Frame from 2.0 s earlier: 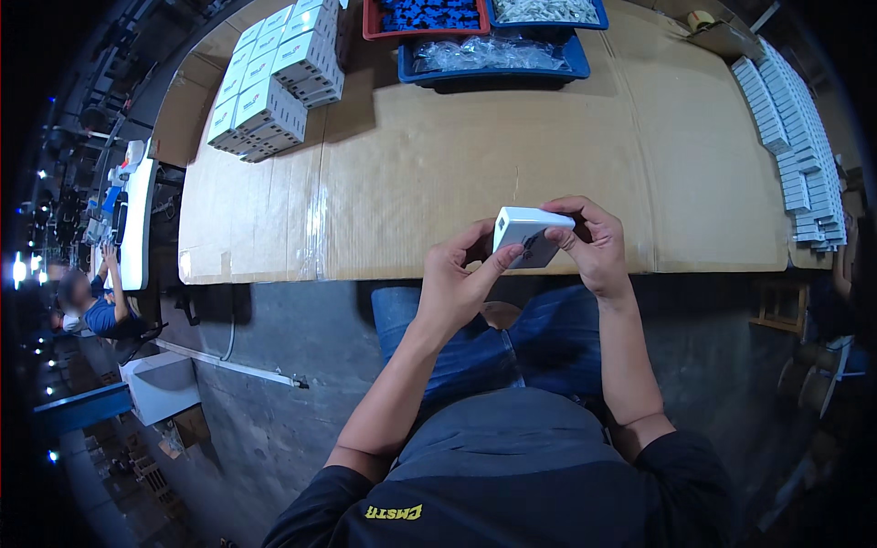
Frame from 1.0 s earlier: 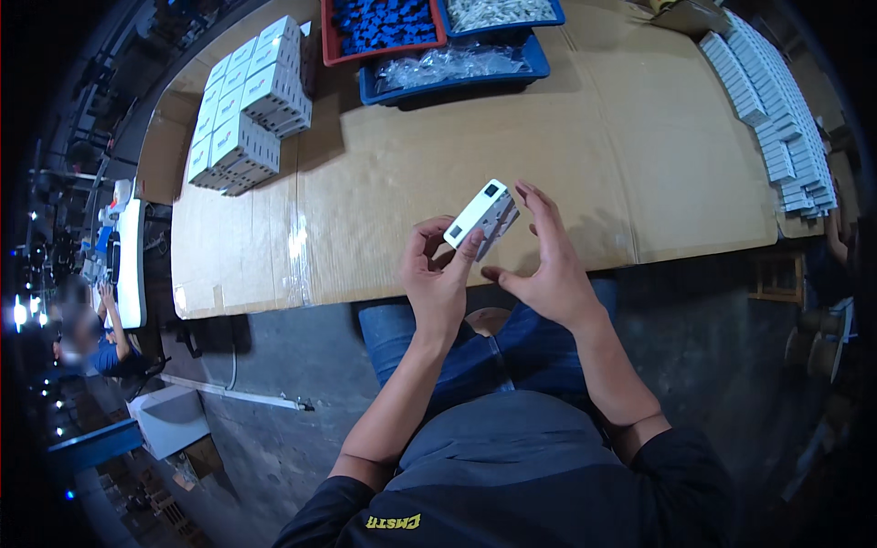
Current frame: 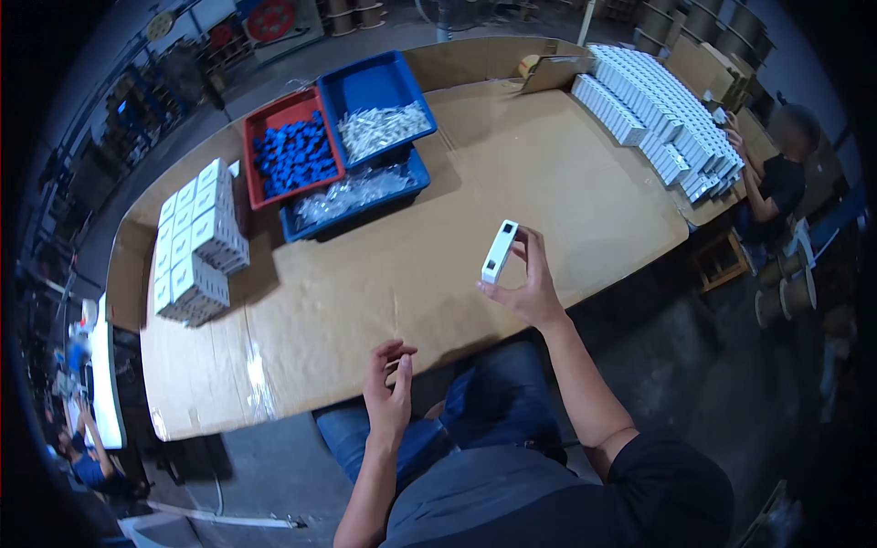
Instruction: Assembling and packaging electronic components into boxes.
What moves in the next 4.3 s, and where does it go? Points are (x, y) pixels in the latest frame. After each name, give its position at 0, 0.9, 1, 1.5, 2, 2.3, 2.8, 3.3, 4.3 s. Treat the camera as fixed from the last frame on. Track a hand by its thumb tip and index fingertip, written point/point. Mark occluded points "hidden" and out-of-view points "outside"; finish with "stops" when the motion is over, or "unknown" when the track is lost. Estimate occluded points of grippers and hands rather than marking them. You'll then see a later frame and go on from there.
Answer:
small white plastic socket box: (500, 252) (643, 143) (645, 140) (640, 140) stops
left hand: (404, 358)/(399, 344) (458, 331)/(454, 314) (460, 331)/(455, 313) (459, 332)/(453, 315) (460, 329)/(454, 310) (472, 316)/(466, 304) (394, 332)/(390, 321) (255, 379)/(246, 373) (272, 397)/(260, 386)
right hand: (480, 287)/(506, 231) (625, 147)/(656, 149) (630, 141)/(659, 146) (628, 141)/(650, 147) (617, 166)/(626, 156) (598, 229)/(597, 218) (500, 306)/(494, 299) (382, 283)/(381, 277) (202, 168)/(200, 164)

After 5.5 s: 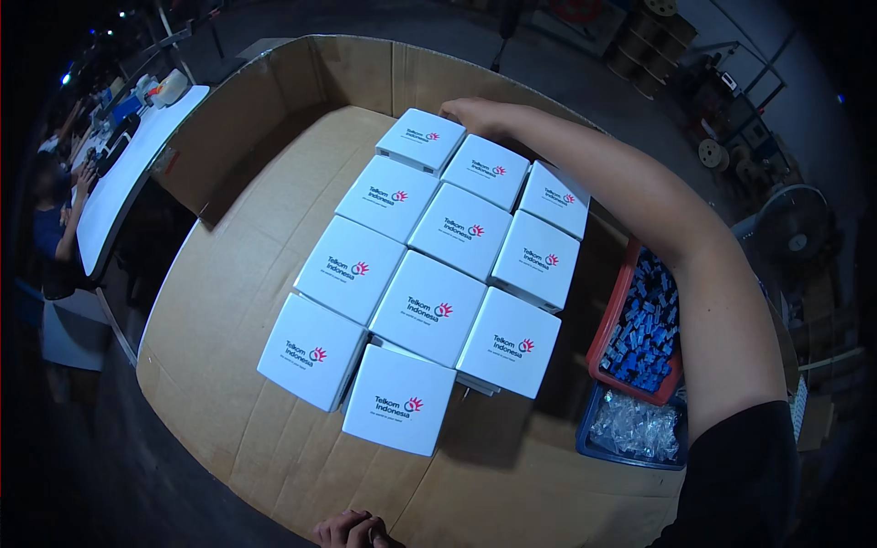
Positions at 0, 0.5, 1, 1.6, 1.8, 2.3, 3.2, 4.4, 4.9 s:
small white plastic socket box: hidden (458, 105) (792, 158) (661, 526) outside outside outside outside outside
left hand: (374, 531)/(371, 520) (377, 525)/(372, 514) (372, 519)/(371, 513) (386, 528)/(387, 522) outside outside outside outside outside
right hand: (446, 156)/(441, 125) (463, 121)/(465, 102) (789, 219)/(831, 177) (686, 521)/(681, 515) outside/(650, 543) outside outside outside outside

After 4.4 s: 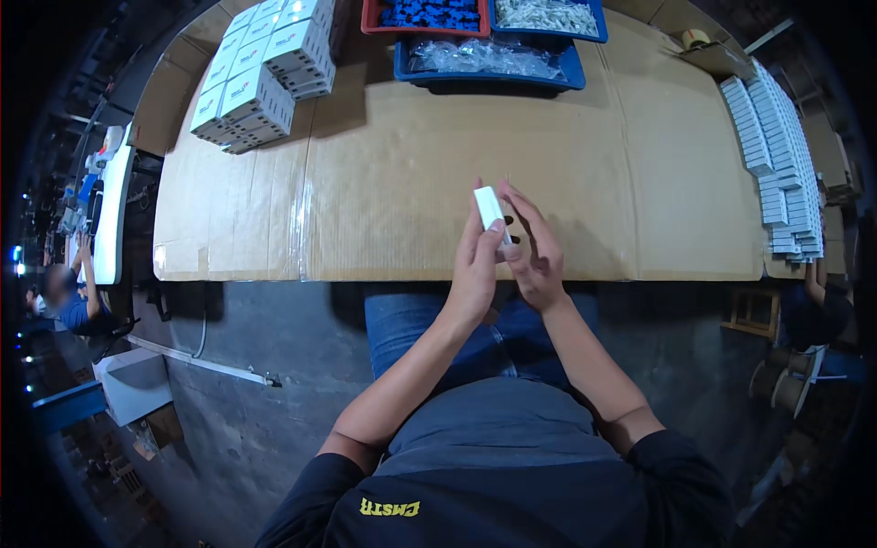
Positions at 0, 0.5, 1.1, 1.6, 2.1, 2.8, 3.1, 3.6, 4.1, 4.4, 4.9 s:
small white plastic socket box: (492, 219) (477, 220) (483, 219) (466, 220) (469, 246) (469, 254) (473, 256) (452, 226) (497, 248) (493, 249) (485, 228)
left hand: (492, 220)/(483, 192) (484, 230)/(461, 185) (494, 236)/(465, 184) (483, 239)/(454, 182) (489, 295)/(453, 202) (475, 284)/(453, 213) (474, 288)/(460, 218) (443, 243)/(430, 188) (472, 233)/(511, 241) (474, 237)/(508, 246) (470, 226)/(453, 196)
right hand: (510, 242)/(508, 195) (496, 256)/(487, 217) (508, 252)/(497, 214) (483, 261)/(481, 216) (471, 250)/(470, 224) (486, 256)/(467, 237) (492, 255)/(469, 242) (477, 278)/(475, 222) (490, 295)/(495, 217) (501, 292)/(499, 213) (517, 248)/(503, 197)

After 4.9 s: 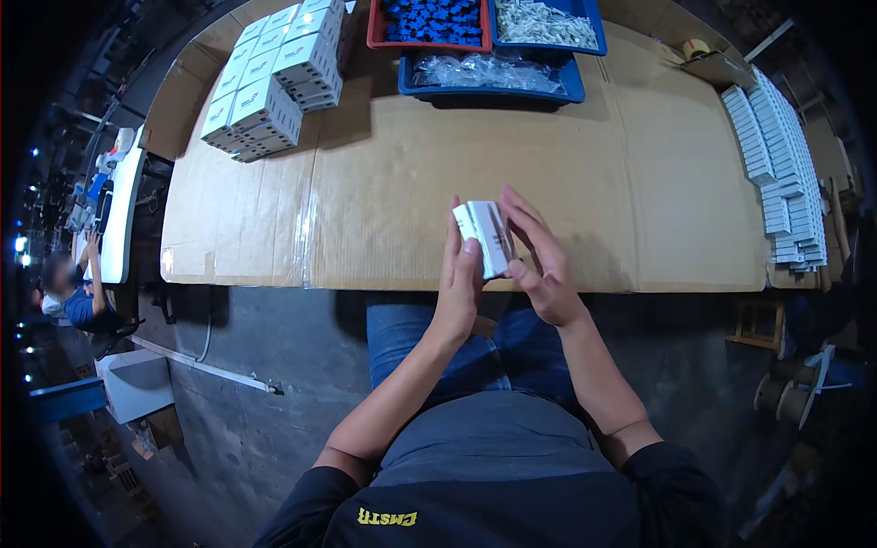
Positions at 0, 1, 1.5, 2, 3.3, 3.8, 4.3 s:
small white plastic socket box: (484, 238) (476, 238) (475, 242) (472, 243) (461, 243) stops
left hand: (469, 236)/(455, 208) (476, 237)/(488, 226) (475, 243)/(493, 245) (472, 245)/(490, 249) (448, 240)/(452, 211) (441, 257)/(455, 223) (472, 271)/(441, 210)
right hand: (513, 258)/(502, 208) (499, 267)/(491, 229) (501, 266)/(492, 233) (496, 266)/(489, 233) (471, 280)/(474, 238) (474, 284)/(468, 241) (468, 265)/(468, 234)

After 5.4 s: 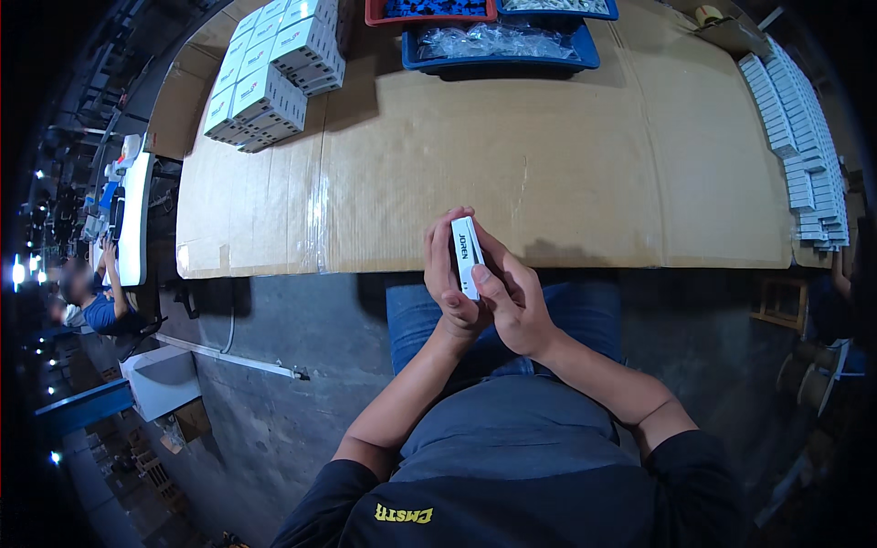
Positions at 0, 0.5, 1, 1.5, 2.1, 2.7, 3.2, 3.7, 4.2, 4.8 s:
small white plastic socket box: (467, 256) (474, 252) (465, 229) (476, 237) (515, 257) (499, 242) (500, 251) (487, 251) (489, 252) (491, 258)
left hand: (446, 301)/(459, 208) (464, 294)/(454, 200) (417, 208)/(458, 193) (449, 218)/(492, 212) (471, 245)/(520, 206) (482, 265)/(489, 191) (520, 300)/(483, 205) (515, 303)/(474, 203) (497, 288)/(480, 214) (493, 297)/(481, 220)
right hand: (475, 271)/(477, 223) (511, 246)/(481, 219) (491, 259)/(488, 225) (524, 216)/(513, 206) (536, 264)/(502, 255) (509, 233)/(491, 217) (502, 229)/(484, 214) (498, 236)/(476, 219) (505, 242)/(475, 251) (511, 244)/(481, 264)

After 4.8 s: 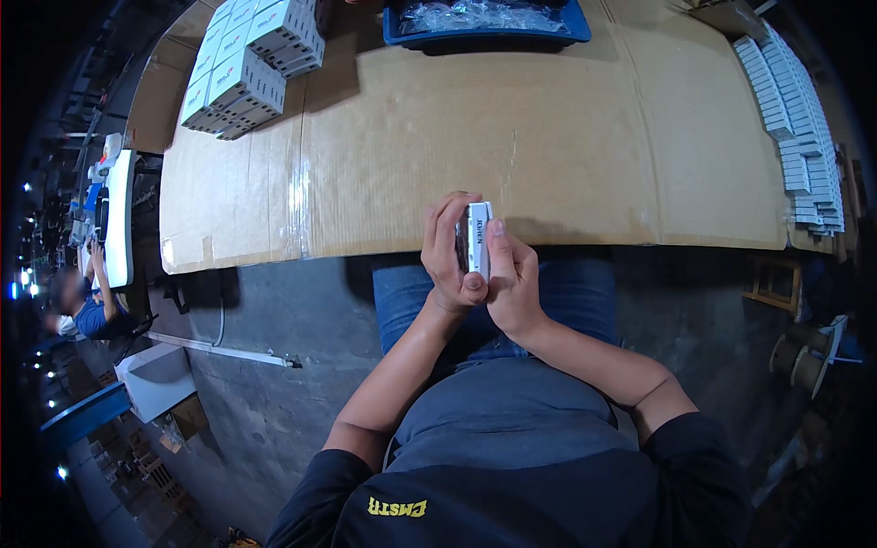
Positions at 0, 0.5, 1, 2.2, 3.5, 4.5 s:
small white plastic socket box: (478, 238) (452, 205) (497, 224) (468, 209) (460, 206) (457, 198)
left hand: (481, 279)/(466, 199) (441, 230)/(437, 162) (455, 208)/(507, 202) (452, 203)/(460, 183) (456, 205)/(457, 182) (440, 197)/(443, 160)
right hand: (499, 223)/(468, 244) (490, 238)/(477, 192) (481, 271)/(492, 196) (505, 212)/(495, 169) (495, 230)/(480, 195) (466, 244)/(471, 196)

